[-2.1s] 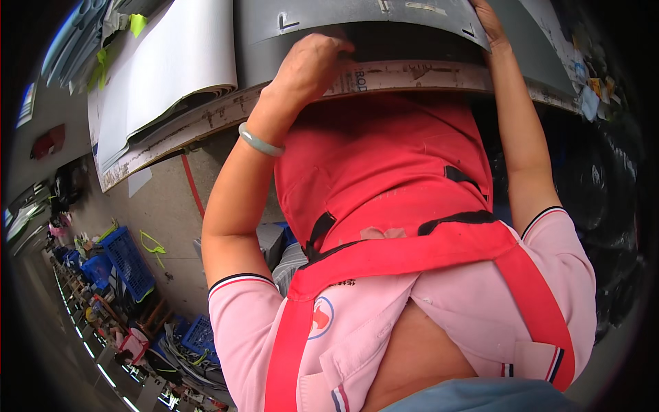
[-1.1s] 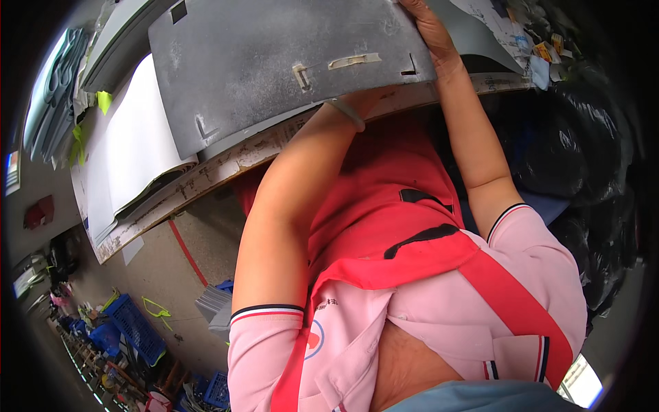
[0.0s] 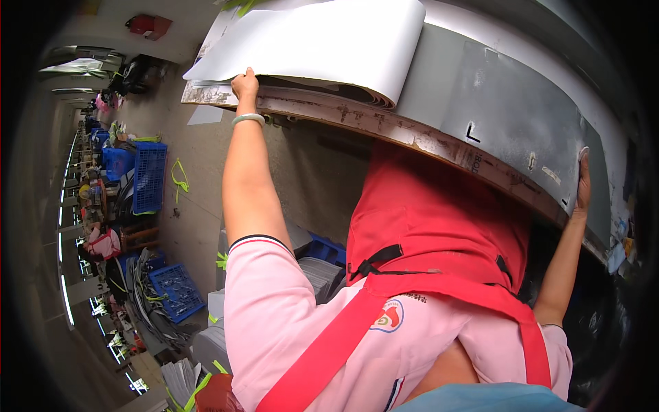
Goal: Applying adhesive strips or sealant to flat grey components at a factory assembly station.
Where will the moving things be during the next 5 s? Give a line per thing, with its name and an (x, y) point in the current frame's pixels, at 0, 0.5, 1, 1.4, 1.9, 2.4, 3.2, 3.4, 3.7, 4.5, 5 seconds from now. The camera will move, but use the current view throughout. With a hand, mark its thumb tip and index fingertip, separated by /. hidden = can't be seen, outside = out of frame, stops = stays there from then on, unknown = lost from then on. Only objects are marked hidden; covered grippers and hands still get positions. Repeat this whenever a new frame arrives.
grey marking template with corner slots: (520, 118) (504, 116) (496, 127) (496, 131) (495, 122) (522, 137) (495, 108) stops
round white chalk: (584, 153) (569, 129) hidden hidden hidden (564, 136) (543, 174) (549, 176) (550, 179) (550, 90) (556, 99)
grey sheet with white backing: (324, 46) (340, 50) stops
left hand: (247, 67)/(243, 78) (394, 54)/(397, 44) (446, 134)/(446, 123) (448, 133)/(445, 124) (447, 132)/(442, 124) (509, 140)/(502, 133) (517, 136)/(520, 123) stops
right hand: (583, 153)/(571, 141) (568, 129)/(563, 128) (559, 130)/(557, 131) (558, 131)/(557, 132) (555, 129)/(553, 127) (560, 132)/(560, 131) (542, 177)/(543, 171) (546, 177)/(549, 172) (550, 173)/(553, 169) (550, 91)/(553, 95) (557, 95)/(558, 98)

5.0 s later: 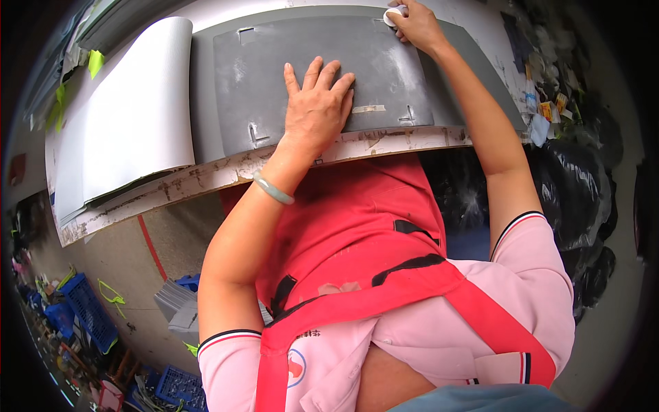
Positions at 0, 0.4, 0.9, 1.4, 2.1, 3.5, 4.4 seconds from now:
grey marking template with corner slots: (321, 77) (321, 77) (321, 77) (321, 77) (321, 77) (321, 77) (353, 84)
round white chalk: (392, 16) (378, 3) (246, 22) (253, 26) (268, 118) (423, 32) hidden
left hand: (349, 92)/(350, 76) (348, 90)/(350, 74) (357, 91)/(355, 75) (358, 90)/(355, 76) (366, 89)/(361, 69) (347, 80)/(348, 68) (333, 125)/(331, 107)
right hand: (392, 12)/(395, 14) outside (240, 23)/(246, 22) (251, 17)/(253, 20) (260, 111)/(267, 109) (418, 30)/(417, 31) (472, 26)/(450, 13)

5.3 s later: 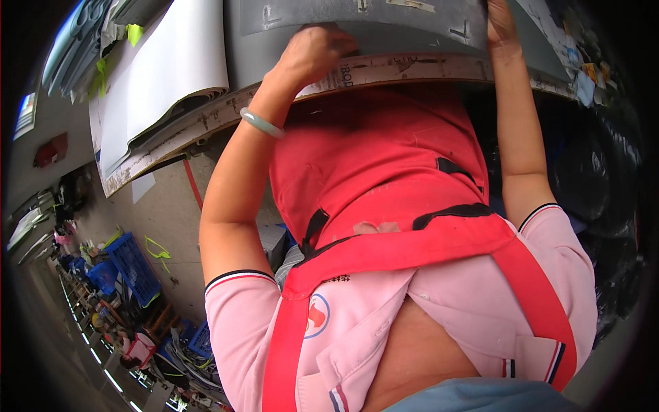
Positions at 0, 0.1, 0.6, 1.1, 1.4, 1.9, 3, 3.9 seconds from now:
grey marking template with corner slots: (366, 12) (361, 14) (355, 18) (366, 15) (367, 15) (392, 5) outside (353, 14)
round white chalk: hidden hidden hidden hidden hidden hidden (514, 8) outside
grey sheet with white backing: (257, 57) (257, 57) (257, 57) (257, 57) (257, 57) (257, 57) (185, 48) (174, 71)
left hand: (348, 46)/(351, 43) (353, 51)/(352, 46) (352, 48)/(351, 41) (392, 52)/(382, 40) (398, 55)/(385, 40) (346, 42)/(361, 20) (91, 106)/(94, 105) (277, 60)/(275, 55)
right hand: outside outside outside outside outside outside (516, 10)/outside outside

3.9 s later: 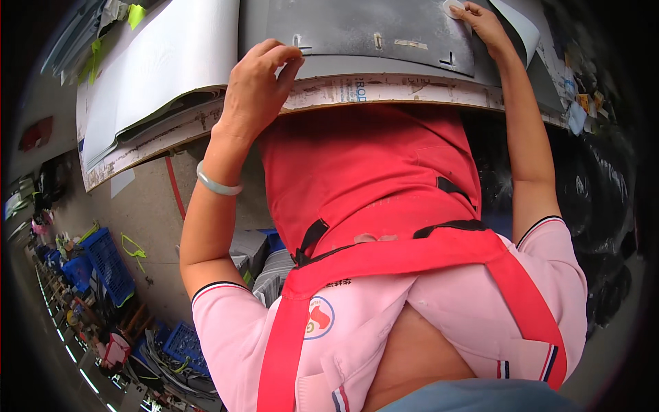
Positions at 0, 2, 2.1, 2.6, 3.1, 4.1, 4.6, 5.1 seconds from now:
grey marking template with corner slots: (376, 26) (393, 29) (391, 29) (370, 31) stops
round white chalk: (454, 8) (470, 20) (468, 18) (458, 60) (456, 66) outside outside outside
left hand: (299, 61)/(297, 56) (394, 54)/(386, 44) (404, 49)/(395, 41) (402, 35)/(402, 18) (402, 36)/(400, 19) unknown
right hand: (453, 11)/(455, 15) (465, 20)/(465, 21) (466, 19)/(465, 19) (458, 61)/(455, 58) (459, 71)/(456, 64) outside outside outside

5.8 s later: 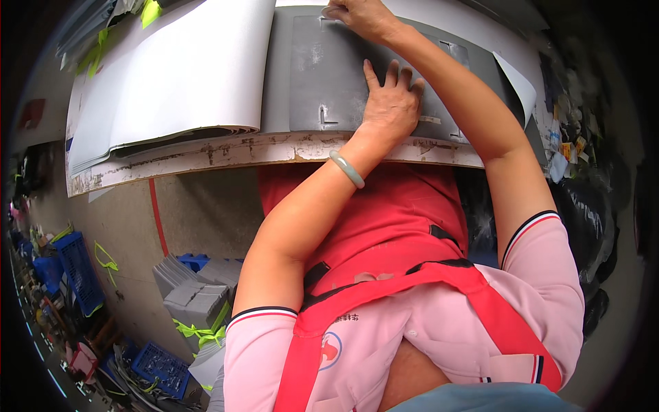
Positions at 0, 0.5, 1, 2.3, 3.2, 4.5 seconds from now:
grey marking template with corner slots: (373, 74) (373, 74) (373, 74) (373, 74) (380, 78) (496, 58)
round white chalk: (332, 11) (325, 16) (332, 50) (383, 62) (465, 64) (560, 123)
grey sheet with white backing: (278, 72) (278, 72) (278, 72) (278, 72) (278, 72) (331, 31)
left hand: (415, 99)/(417, 78) (415, 97)/(415, 79) (417, 92)/(412, 78) (417, 88)/(415, 67) (399, 86)/(406, 71) outside
right hand: (325, 11)/(329, 8) (325, 10)/(326, 11) (329, 42)/(333, 47) (384, 66)/(384, 59) (468, 59)/(459, 59) (557, 119)/(545, 106)

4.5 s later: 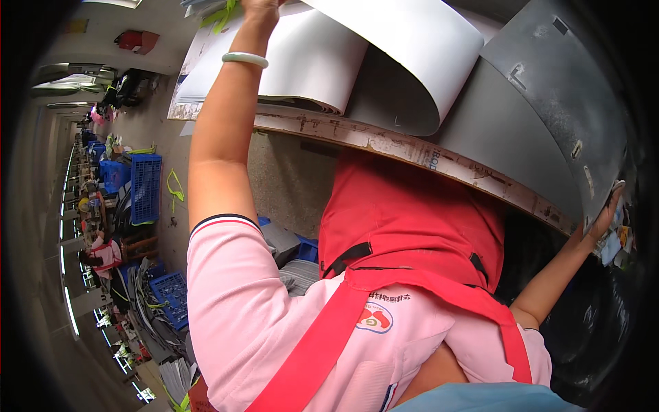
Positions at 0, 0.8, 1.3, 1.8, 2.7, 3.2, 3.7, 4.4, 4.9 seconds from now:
grey marking template with corner slots: (566, 103) (490, 90) (445, 103) (446, 115) (443, 108) (459, 113) (447, 107) stops
round white chalk: (618, 186) (568, 116) (524, 97) hidden hidden hidden (515, 141) (518, 163) (528, 122)
grey sheet with white backing: (417, 49) (289, 62) (281, 61) stops
left hand: outside (185, 107)/(169, 111) (385, 115)/(386, 102) (393, 134)/(397, 124) (391, 133)/(397, 126) (445, 130)/(446, 123) (471, 120)/(475, 112) (472, 119)/(477, 108) (465, 119)/(475, 106)
right hand: (615, 181)/(607, 164) (559, 110)/(541, 97) (527, 101)/(526, 104) (524, 104)/(526, 110) (522, 104)/(524, 111) (527, 108)/(529, 111) (520, 142)/(516, 141) (516, 163)/(519, 154) (523, 118)/(523, 119)

